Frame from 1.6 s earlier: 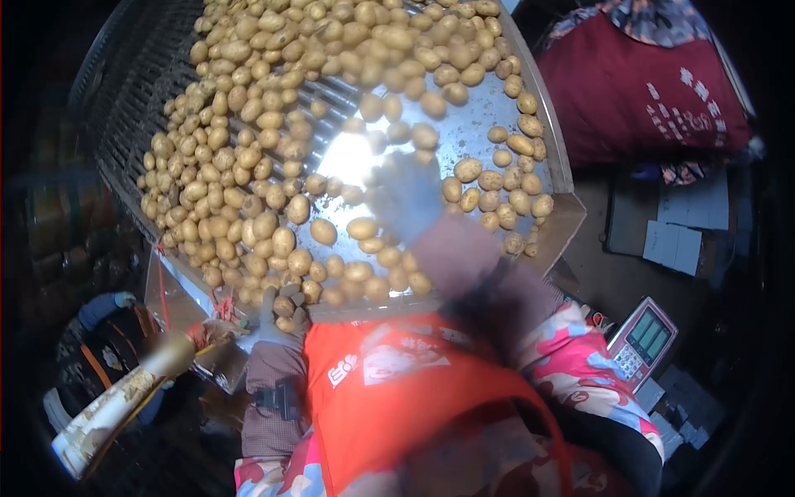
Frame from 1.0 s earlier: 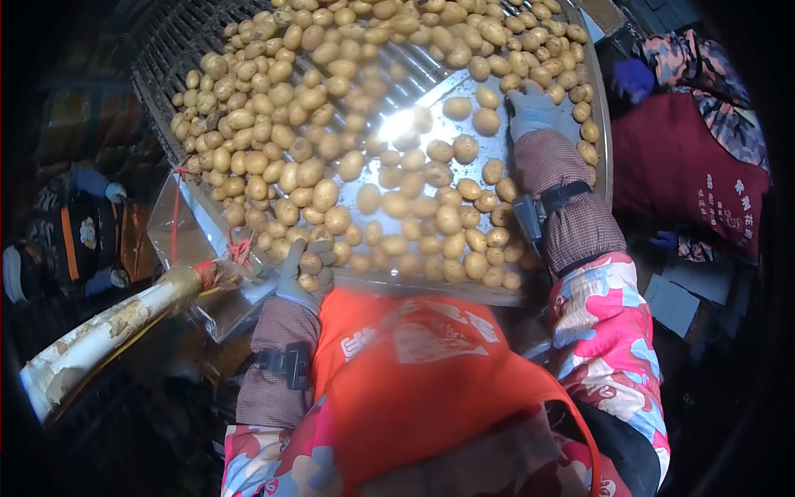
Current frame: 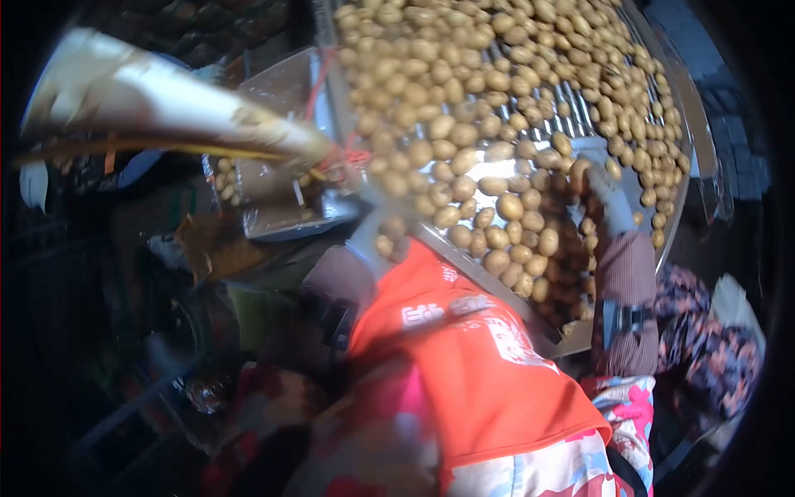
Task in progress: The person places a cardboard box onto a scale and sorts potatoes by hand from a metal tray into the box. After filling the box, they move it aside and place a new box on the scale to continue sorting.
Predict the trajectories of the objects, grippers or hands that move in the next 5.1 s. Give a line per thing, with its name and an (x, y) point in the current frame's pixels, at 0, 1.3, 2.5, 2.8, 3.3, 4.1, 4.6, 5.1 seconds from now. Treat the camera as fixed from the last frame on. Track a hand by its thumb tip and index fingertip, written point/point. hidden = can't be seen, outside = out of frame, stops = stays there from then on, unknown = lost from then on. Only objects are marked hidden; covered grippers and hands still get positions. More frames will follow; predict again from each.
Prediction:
handful of small potatoes: (390, 239) (301, 270) hidden hidden hidden hidden hidden hidden
brownish potato: (580, 176) (312, 33) hidden hidden hidden hidden hidden hidden
bunch of yellow potatoes: (519, 236) (519, 236) (519, 236) (605, 281) (569, 277) (592, 284) (594, 264) (592, 263)
left hand: (389, 204)/(407, 216) (282, 255)/(300, 250) (421, 216)/(439, 232) (457, 196)/(466, 217) (454, 193)/(463, 216) (447, 188)/(456, 209) (454, 202)/(452, 202) (447, 188)/(456, 207)
right hand: (586, 167)/(570, 169) (300, 17)/(298, 26) (518, 243)/(528, 219) (558, 256)/(572, 233) (625, 267)/(638, 256) (542, 269)/(554, 248) (589, 288)/(600, 282) (605, 283)/(607, 277)

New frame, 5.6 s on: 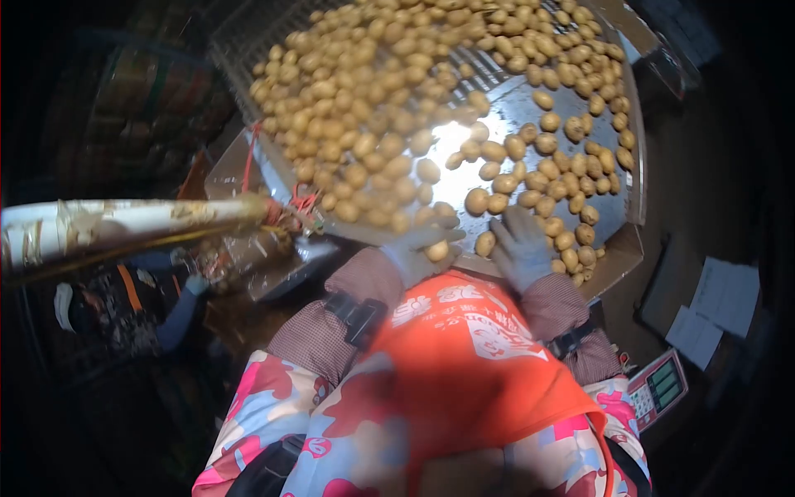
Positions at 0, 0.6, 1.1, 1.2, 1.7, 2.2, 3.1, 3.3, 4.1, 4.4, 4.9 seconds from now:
open cardboard box: (611, 261) (611, 261) (611, 261) (611, 261) (611, 261) (611, 261) (611, 261) (611, 261) (611, 261) (611, 261) (591, 273)
oval yellow potato: (436, 248) (311, 279) hidden hidden hidden hidden hidden hidden hidden hidden hidden
bunch of yellow potatoes: (562, 205) (562, 205) (587, 230) (595, 239) hidden hidden (582, 269) stops
left hand: (443, 231)/(451, 219) (309, 255)/(315, 261) (368, 230)/(385, 231) (385, 213)/(404, 221) (366, 201)/(389, 215) (365, 202)/(387, 217) (364, 200)/(387, 211) (366, 199)/(388, 210) (376, 207)/(378, 213) (440, 204)/(453, 227) (522, 300)/(524, 300)
right hand: (499, 247)/(499, 221) (500, 192)/(500, 161) (520, 214)/(532, 186) (534, 234)/(549, 205) (555, 144)/(571, 126) (603, 83)/(609, 73) (504, 206)/(511, 180) (533, 235)/(551, 209) (524, 259)/(541, 227) (521, 252)/(539, 222) (586, 307)/(594, 305)

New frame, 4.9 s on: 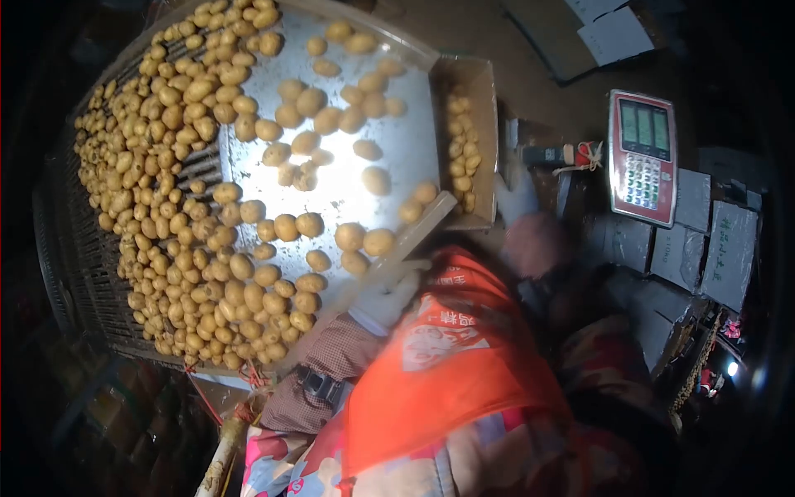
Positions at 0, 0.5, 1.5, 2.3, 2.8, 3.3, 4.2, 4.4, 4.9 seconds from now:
open cardboard box: (463, 143) (476, 155) (470, 177) (479, 175) (480, 173) (479, 164) (470, 168) (494, 173) (495, 172)
bunch of yellow potatoes: (462, 149) (475, 150) (475, 170) (481, 170) (474, 169) (464, 172) (475, 157) (487, 163) (504, 163)
left hand: (415, 276)/(424, 265) (442, 231)/(432, 229) (442, 231)/(435, 229) (428, 242)/(421, 239) (423, 248)/(417, 245) (414, 253)/(408, 251) (434, 235)/(427, 233) (471, 220)/(463, 218) (446, 239)/(442, 246)
right hand: (494, 174)/(500, 160) (516, 162)/(522, 160) (509, 209)/(517, 206) (518, 181)/(523, 177) (494, 180)/(492, 167) (475, 197)/(477, 187) (505, 202)/(511, 195) (532, 190)/(533, 189) (532, 202)/(534, 199)

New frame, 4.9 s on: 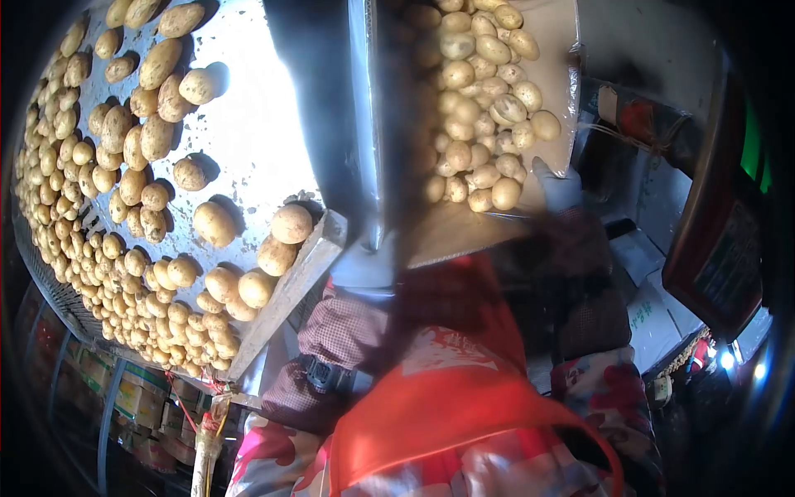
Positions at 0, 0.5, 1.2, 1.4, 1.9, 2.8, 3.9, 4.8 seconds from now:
open cardboard box: (466, 124) (440, 117) (412, 116) (421, 114) (412, 109) stops
bunch of yellow potatoes: (482, 109) (452, 101) (410, 101) (425, 98) (425, 107) (402, 90) (413, 101) (424, 95)
left hand: (383, 235)/(379, 243) (340, 264)/(337, 259) (360, 243)/(355, 238) (351, 249)/(349, 242) (368, 283)/(370, 273) (220, 308)/(196, 290) stops
right hand: (533, 166)/(537, 157) (516, 165)/(525, 157) (491, 159)/(507, 148) (505, 143)/(515, 137) (534, 159)/(533, 138) (397, 71)/(391, 53) (372, 36)/(379, 29) (402, 57)/(401, 45)

